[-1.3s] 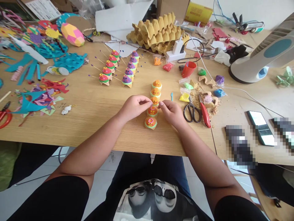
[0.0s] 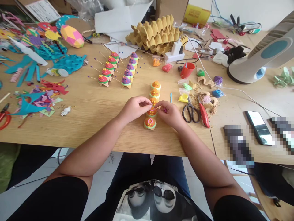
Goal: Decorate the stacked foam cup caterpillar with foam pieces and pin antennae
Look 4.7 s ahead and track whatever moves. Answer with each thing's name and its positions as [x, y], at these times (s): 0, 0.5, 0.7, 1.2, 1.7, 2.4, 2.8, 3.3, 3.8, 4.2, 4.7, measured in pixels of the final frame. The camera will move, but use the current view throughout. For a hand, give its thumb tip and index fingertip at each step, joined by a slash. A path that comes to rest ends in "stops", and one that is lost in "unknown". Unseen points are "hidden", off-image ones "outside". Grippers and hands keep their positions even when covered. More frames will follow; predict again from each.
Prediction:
left hand: [152, 106]/[152, 106] [152, 107]/[153, 107] [152, 105]/[153, 107] [153, 105]/[153, 107] [153, 105]/[154, 106] [153, 104]/[153, 107] [153, 104]/[153, 107] [153, 101]/[154, 106] stops

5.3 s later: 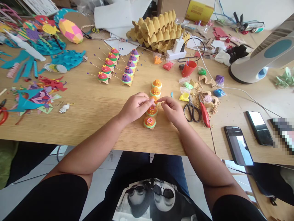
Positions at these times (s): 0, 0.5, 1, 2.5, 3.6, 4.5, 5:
thin pink foam clay strip: [156, 102] [165, 99] [158, 102] [159, 103] [163, 104] [161, 104] [159, 102]
left hand: [154, 99]/[155, 106] [153, 98]/[154, 100] [156, 105]/[158, 99] [157, 106]/[158, 101] [148, 96]/[151, 93] [159, 107]/[159, 106] [156, 105]/[159, 99]
right hand: [163, 105]/[157, 103] [165, 96]/[165, 101] [160, 102]/[160, 102] [160, 103]/[161, 105] [163, 99]/[164, 107] [166, 96]/[159, 110] [162, 103]/[161, 105]

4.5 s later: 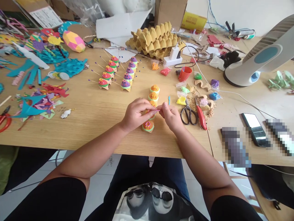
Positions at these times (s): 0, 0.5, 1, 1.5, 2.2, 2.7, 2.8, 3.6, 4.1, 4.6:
thin pink foam clay strip: [158, 108] [156, 106] [158, 106] [159, 107] [155, 109] [156, 107] [156, 107] [156, 108] [162, 102] [161, 104]
left hand: [156, 111]/[156, 110] [154, 110]/[156, 104] [144, 99]/[146, 96] [147, 102]/[149, 99] [155, 110]/[154, 109] [155, 110]/[155, 109] [155, 110]/[155, 109] [154, 107]/[153, 105] [146, 98]/[152, 98] [148, 100]/[154, 101]
right hand: [162, 101]/[157, 114] [158, 107]/[158, 109] [161, 105]/[160, 108] [163, 102]/[159, 110] [157, 107]/[156, 113] [159, 104]/[156, 112] [158, 106]/[156, 111] [158, 104]/[159, 108] [165, 99]/[164, 104] [162, 102]/[163, 105]

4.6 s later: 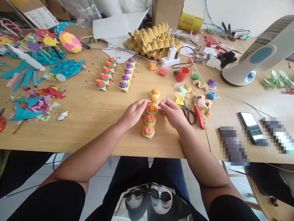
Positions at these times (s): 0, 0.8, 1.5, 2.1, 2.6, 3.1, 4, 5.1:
thin pink foam clay strip: [159, 104] [154, 107] stops
left hand: [146, 100]/[152, 102] [152, 108]/[151, 107] [150, 106]/[150, 107] [148, 108]/[148, 111] [147, 108]/[147, 110] [149, 107]/[149, 108] [146, 101]/[149, 108] [149, 103]/[150, 109]
right hand: [160, 102]/[161, 106] [154, 107]/[157, 107] [155, 107]/[155, 108] [155, 107]/[154, 109] [154, 109]/[156, 110] [154, 109]/[155, 111] [156, 105]/[156, 112] [155, 106]/[157, 116]

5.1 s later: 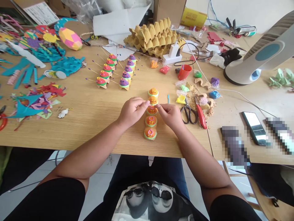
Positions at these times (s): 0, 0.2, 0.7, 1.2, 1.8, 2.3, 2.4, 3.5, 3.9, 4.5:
thin pink foam clay strip: [153, 107] [154, 107] [153, 107] [153, 106] [155, 105] [160, 100] [160, 102] [158, 104] [163, 101] [160, 103]
left hand: [149, 102]/[151, 108] [151, 103]/[151, 110] [150, 102]/[152, 106] [149, 102]/[151, 106] [151, 104]/[154, 107] [152, 105]/[154, 107] [151, 104]/[155, 105] [150, 105]/[149, 113] [143, 97]/[150, 102] [148, 101]/[152, 99]
right hand: [156, 104]/[158, 115] [155, 104]/[156, 113] [156, 104]/[154, 110] [156, 104]/[154, 110] [158, 102]/[155, 108] [163, 105]/[158, 100] [164, 105]/[157, 101] [160, 106]/[155, 102] [160, 100]/[162, 101] [161, 99]/[161, 103]

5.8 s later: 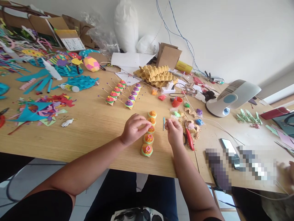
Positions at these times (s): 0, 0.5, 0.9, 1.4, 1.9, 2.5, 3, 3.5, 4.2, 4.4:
thin pink foam clay strip: [166, 121] [156, 127] [157, 126] [158, 127] [157, 128] stops
left hand: [150, 125]/[151, 125] [153, 129]/[156, 126] [152, 128]/[156, 124] [151, 126]/[156, 123] [154, 131]/[158, 125] [154, 128]/[156, 125] [153, 128]/[155, 125] [153, 128]/[154, 128] [153, 126]/[150, 128] [153, 126]/[151, 127]
right hand: [166, 120]/[165, 122] [158, 126]/[154, 129] [159, 125]/[158, 130] [161, 123]/[158, 128] [157, 125]/[156, 134] [155, 128]/[152, 129] [155, 127]/[153, 128] [155, 125]/[153, 132] [155, 126]/[154, 129] [155, 125]/[155, 129]

